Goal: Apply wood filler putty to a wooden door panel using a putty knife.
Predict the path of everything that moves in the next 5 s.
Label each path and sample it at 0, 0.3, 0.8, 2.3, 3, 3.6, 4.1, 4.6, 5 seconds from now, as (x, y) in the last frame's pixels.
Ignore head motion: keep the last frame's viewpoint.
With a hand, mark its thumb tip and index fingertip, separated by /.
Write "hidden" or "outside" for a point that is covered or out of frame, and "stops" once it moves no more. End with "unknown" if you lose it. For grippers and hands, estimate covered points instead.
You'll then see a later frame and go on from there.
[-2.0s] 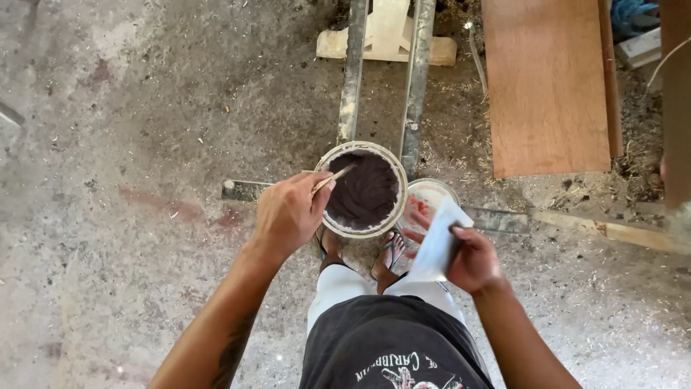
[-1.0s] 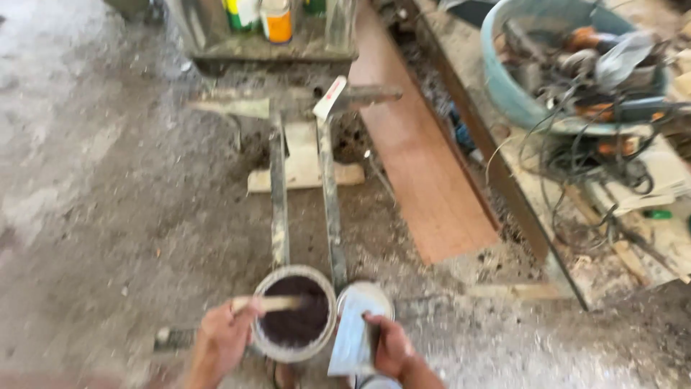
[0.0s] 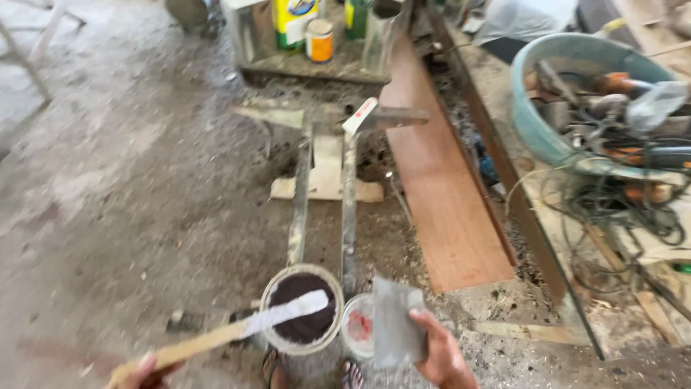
wooden stirring stick: (221, 336) (207, 339) (218, 356) outside (259, 359) (289, 330) (305, 315) (283, 314) (237, 333)
large light gray metal scraper plate: (397, 324) (387, 301) (346, 314) (370, 341) (384, 330) (384, 333) (369, 326) (387, 321) (381, 315)
left hand: (155, 358)/(176, 357) (102, 377)/(124, 376) outside/(120, 388) outside outside (289, 305)/(286, 312) (288, 314)/(286, 316) (238, 319)/(238, 331) (155, 369)/(167, 368)
right hand: (417, 310)/(403, 305) (406, 286)/(394, 283) (369, 280)/(349, 286) (390, 308)/(372, 305) (406, 305)/(383, 307) (405, 311)/(376, 305) (387, 308)/(358, 304) (408, 305)/(387, 301) (404, 294)/(388, 290)

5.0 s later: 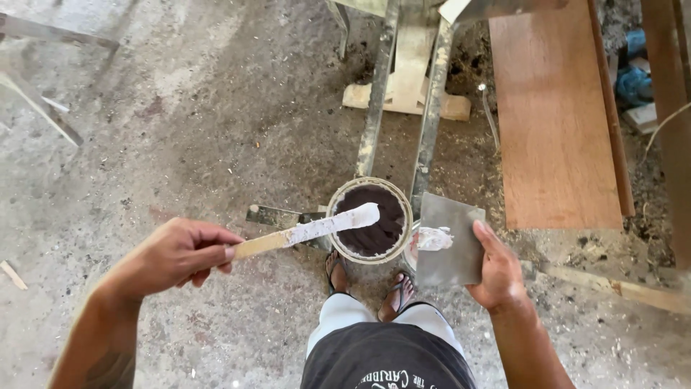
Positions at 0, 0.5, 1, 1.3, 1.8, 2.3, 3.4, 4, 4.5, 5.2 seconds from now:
wooden stirring stick: (302, 232) (313, 249) (307, 266) (299, 269) (297, 255) (305, 227) (353, 190) stops
large light gray metal scraper plate: (449, 241) (396, 233) (394, 241) (396, 240) (391, 236) (475, 236) (516, 303) (429, 346) (328, 379) (349, 340)
small dark metal scraper blade: (318, 238) (318, 238) (318, 238) (318, 238) (318, 238) (318, 238) (302, 243) (249, 338) (201, 371) outside
left hand: (232, 249)/(242, 251) (225, 307)/(234, 291) (254, 315)/(256, 297) (219, 322)/(226, 306) (213, 311)/(225, 288) (242, 249)/(244, 258) (293, 250)/(292, 240) (267, 308)/(275, 289) (244, 332)/(257, 316) (310, 371)/(320, 357)
right hand: (482, 223)/(462, 216) (423, 204)/(402, 203) (420, 211)/(401, 205) (423, 212)/(405, 203) (425, 211)/(403, 205) (514, 226)/(493, 215) (559, 290)/(532, 277) (460, 323)/(437, 311) (339, 348)/(351, 328) (359, 336)/(360, 320)

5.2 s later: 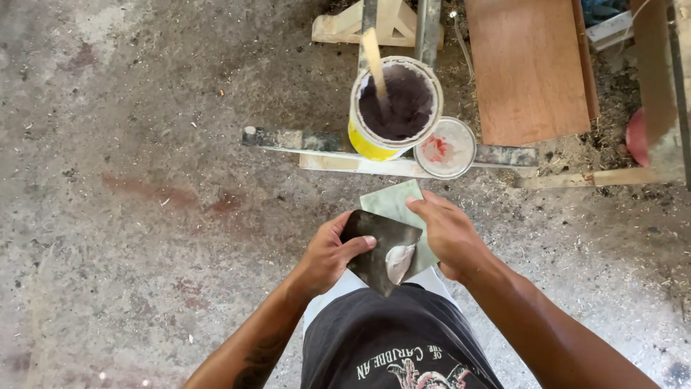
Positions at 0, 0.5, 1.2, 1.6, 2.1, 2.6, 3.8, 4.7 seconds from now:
large light gray metal scraper plate: (399, 211) (497, 230) (615, 206) (617, 229) (617, 232) (586, 204) (498, 181) (511, 184)
small dark metal scraper blade: (380, 249) (584, 207) (536, 178) (474, 139) (471, 144) (472, 145) (477, 129) (482, 160)
left hand: (371, 238)/(377, 225) (495, 227)/(505, 202) (483, 217)/(496, 205) (451, 167)/(458, 148) (446, 172)/(453, 155) (443, 175)/(453, 155) (446, 166)/(454, 145) (441, 193)/(442, 180)
right hand: (414, 199)/(405, 193) (523, 206)/(492, 208) (637, 190)/(595, 181) (644, 217)/(610, 209) (644, 223)/(622, 215) (605, 191)/(569, 182) (512, 169)/(484, 165) (528, 172)/(506, 172)

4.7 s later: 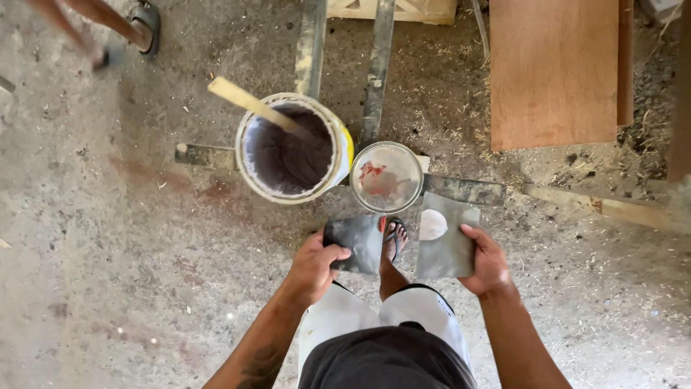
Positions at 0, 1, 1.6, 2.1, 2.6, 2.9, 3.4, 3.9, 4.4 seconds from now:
large light gray metal scraper plate: (447, 237) (20, 360) outside outside outside outside outside outside outside
small dark metal scraper blade: (355, 243) outside outside outside outside outside outside outside outside
left hand: (345, 252)/(353, 234) outside outside outside outside outside outside outside outside
right hand: (466, 227)/(447, 219) (2, 330)/(1, 325) outside outside outside outside outside outside outside

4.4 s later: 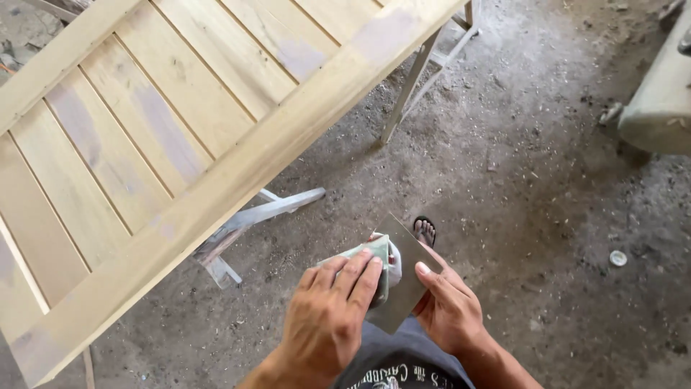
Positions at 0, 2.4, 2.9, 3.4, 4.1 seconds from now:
large light gray metal scraper plate: (402, 270) outside outside outside outside
small dark metal scraper blade: (365, 265) outside hidden hidden outside
left hand: (363, 301)/(373, 260) outside unknown
right hand: (424, 263)/(397, 239) outside outside outside outside

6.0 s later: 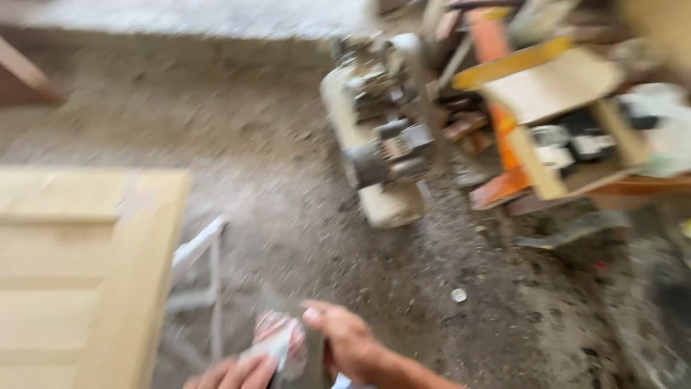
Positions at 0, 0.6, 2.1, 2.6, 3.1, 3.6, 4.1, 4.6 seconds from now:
large light gray metal scraper plate: (289, 340) (248, 361) (262, 379) (277, 314) (292, 346) (273, 356) (273, 370) (282, 356)
small dark metal scraper blade: (268, 354) outside (234, 386) outside outside outside outside outside
left hand: (255, 384)/(261, 352) outside outside/(247, 381) unknown
right hand: (309, 313)/(294, 307) (266, 325)/(246, 330) (284, 328)/(273, 327) (297, 308)/(283, 301) (312, 305)/(301, 298) (295, 302)/(263, 327) (281, 305)/(249, 333) (292, 289)/(274, 314)

